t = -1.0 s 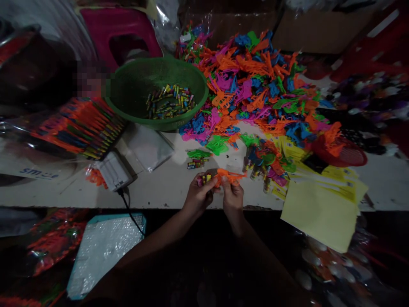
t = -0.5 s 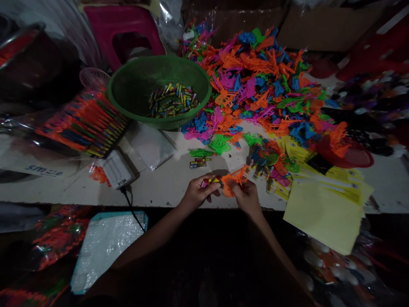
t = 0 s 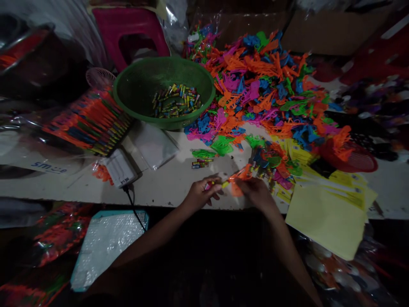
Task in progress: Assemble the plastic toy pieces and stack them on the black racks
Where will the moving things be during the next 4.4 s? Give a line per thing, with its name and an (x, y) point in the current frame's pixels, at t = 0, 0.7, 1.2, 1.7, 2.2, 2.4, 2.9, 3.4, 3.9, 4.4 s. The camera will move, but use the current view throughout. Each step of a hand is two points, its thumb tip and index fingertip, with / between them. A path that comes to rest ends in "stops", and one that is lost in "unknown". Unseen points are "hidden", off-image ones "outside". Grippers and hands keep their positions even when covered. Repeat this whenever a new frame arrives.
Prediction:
orange toy gun: (240, 181) (253, 165) (253, 165) (253, 165) (253, 165) (253, 165) hidden hidden hidden hidden
green toy gun: (222, 146) (218, 161) (223, 166) (225, 169) (228, 173) (228, 174) (240, 169) (257, 164) (274, 160) (274, 160)
green toy gun: (256, 142) (256, 142) (256, 142) (256, 142) (256, 142) (256, 142) (256, 142) (256, 142) (229, 152) (228, 173)
bunch of small multicolored sticks: (212, 185) (188, 170) (185, 168) (201, 173) (203, 176) (204, 177) (214, 181) (194, 168) (196, 170) (195, 175)
left hand: (217, 184)/(217, 179) (194, 170)/(190, 168) (189, 168)/(184, 169) (213, 174)/(210, 169) (218, 179)/(214, 176) (219, 180)/(215, 177) (222, 183)/(219, 178) (204, 168)/(205, 167) (203, 168)/(202, 166) (204, 175)/(202, 170)
right hand: (241, 178)/(242, 183) (221, 163)/(222, 159) (217, 168)/(226, 158) unknown

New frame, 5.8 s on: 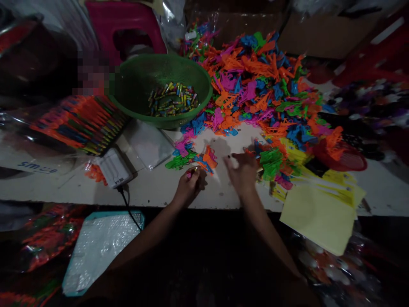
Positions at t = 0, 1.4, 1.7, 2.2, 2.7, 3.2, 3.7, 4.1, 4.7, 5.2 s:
orange and pink toy gun: (210, 157) (234, 160) (237, 161) (224, 168) (259, 152) (259, 152) (259, 152) (259, 152) (259, 152) hidden
blue and orange toy gun: (203, 162) (203, 162) (203, 162) (203, 162) (204, 165) (216, 170) (225, 172) (225, 176) (221, 176) (256, 144)
bunch of small multicolored sticks: (192, 173) (199, 173) (203, 175) (208, 179) (189, 171) (196, 171) (204, 175) (207, 179) (209, 184) hidden
left hand: (202, 170)/(202, 170) (210, 174)/(208, 171) (211, 175)/(209, 167) (216, 186)/(216, 173) (196, 167)/(195, 163) (209, 172)/(215, 167) (219, 173)/(218, 175) (216, 180)/(214, 185) (213, 184)/(217, 185) (187, 163)/(182, 156)
right hand: (229, 156)/(235, 155) (232, 168)/(233, 169) (232, 171)/(230, 178) (221, 177)/(219, 186) (213, 169)/(219, 164) (230, 175)/(224, 174) (231, 171)/(228, 168) (221, 174)/(218, 177) (216, 176)/(215, 181) (237, 162)/(239, 155)

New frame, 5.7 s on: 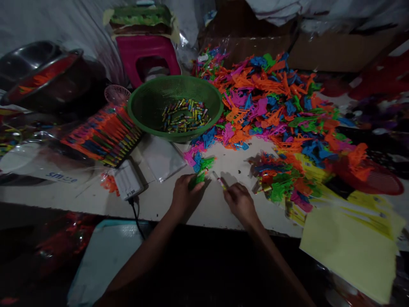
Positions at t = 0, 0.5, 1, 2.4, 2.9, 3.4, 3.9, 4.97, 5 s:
green toy gun: (197, 178) (202, 179) (225, 197) (274, 183) (274, 183) (274, 183) (274, 183) hidden hidden
blue toy gun: (197, 161) (197, 161) (197, 161) (195, 158) (210, 178) (230, 190) (242, 191) hidden hidden
few small multicolored sticks: (220, 182) (197, 174) (203, 174) hidden (200, 178) (213, 191) (223, 196) hidden hidden
left hand: (203, 183)/(199, 178) (192, 175)/(193, 174) (204, 177)/(205, 175) (200, 165)/(190, 158) (207, 181)/(200, 184) (225, 193)/(216, 194) (227, 197)/(226, 192) (213, 167)/(208, 156) (214, 167)/(209, 155)
right hand: (224, 191)/(224, 194) (203, 182)/(210, 176) (220, 198)/(231, 193) (280, 182)/(285, 177) unknown

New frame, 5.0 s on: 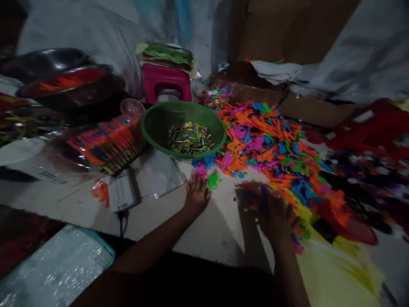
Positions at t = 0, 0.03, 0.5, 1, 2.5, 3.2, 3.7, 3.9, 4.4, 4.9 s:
handful of small multicolored sticks: hidden hidden hidden (194, 144) (223, 214) (222, 212) (218, 215) (219, 213) (217, 211) (220, 213)
left hand: (209, 191)/(206, 179) (210, 190)/(207, 178) (209, 184)/(208, 173) (208, 184)/(207, 175) (217, 226)/(218, 220) (210, 203)/(209, 204) (215, 203)/(216, 205) (220, 220)/(218, 209) (222, 220)/(218, 212) (218, 228)/(221, 222)
right hand: (253, 204)/(264, 194) (253, 200)/(263, 189) (203, 147)/(199, 137) (196, 147)/(193, 145) (215, 215)/(214, 212) (222, 208)/(222, 205) (217, 213)/(216, 210) (215, 211)/(214, 209) (221, 206)/(221, 207) (221, 202)/(221, 209)

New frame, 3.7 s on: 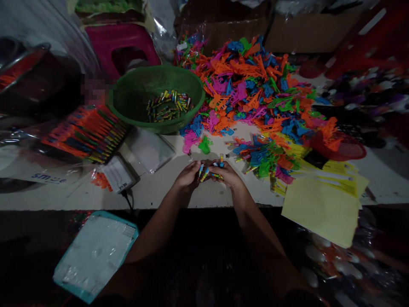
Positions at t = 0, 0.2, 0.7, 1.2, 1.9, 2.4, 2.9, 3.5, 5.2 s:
green toy gun: (204, 145) (204, 145) (204, 145) (204, 145) (204, 145) (204, 145) (204, 145) (204, 145) (222, 163)
handful of small multicolored sticks: (210, 171) (210, 169) (209, 168) (213, 169) (209, 167) (204, 166) (203, 176) (191, 164) (206, 174)
left hand: (203, 160)/(208, 163) (210, 173)/(210, 166) (213, 173)/(210, 169) (214, 182)/(215, 177) (214, 173)/(211, 168) (212, 168)/(210, 165) (207, 163)/(211, 170) (198, 161)/(198, 160) (212, 177)/(212, 169)
right hand: (208, 169)/(208, 167) (206, 167)/(207, 167) (211, 162)/(212, 164) (211, 159)/(213, 166) (213, 156)/(211, 163) (211, 160)/(205, 163) (201, 183)/(194, 160) (206, 164)/(203, 150) (222, 162)/(224, 168)

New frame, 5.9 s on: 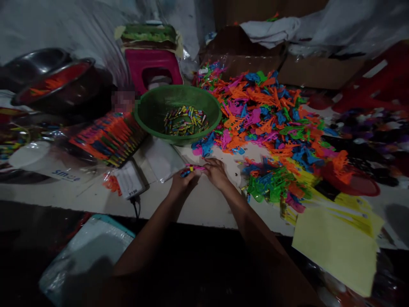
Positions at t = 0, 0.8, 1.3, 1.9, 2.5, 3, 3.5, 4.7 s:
pink toy gun: (199, 169) (234, 182) (226, 182) (229, 183) (228, 184) (227, 194) (225, 198) (239, 191)
handful of small multicolored sticks: (187, 172) (213, 185) (210, 191) (208, 195) (207, 195) (202, 199) (202, 200) (211, 194)
left hand: (198, 171)/(197, 171) (226, 183)/(220, 191) (223, 192)/(221, 189) (221, 193)/(218, 189) (223, 193)/(217, 194) (219, 197)/(216, 200) (218, 200)/(218, 195) (224, 198)/(221, 188)
right hand: (202, 169)/(201, 167) (227, 184)/(225, 184) (225, 186)/(222, 182) (233, 187)/(232, 181) (232, 189)/(233, 187) (229, 200)/(238, 192) (227, 203)/(234, 197) (238, 184)/(238, 188)

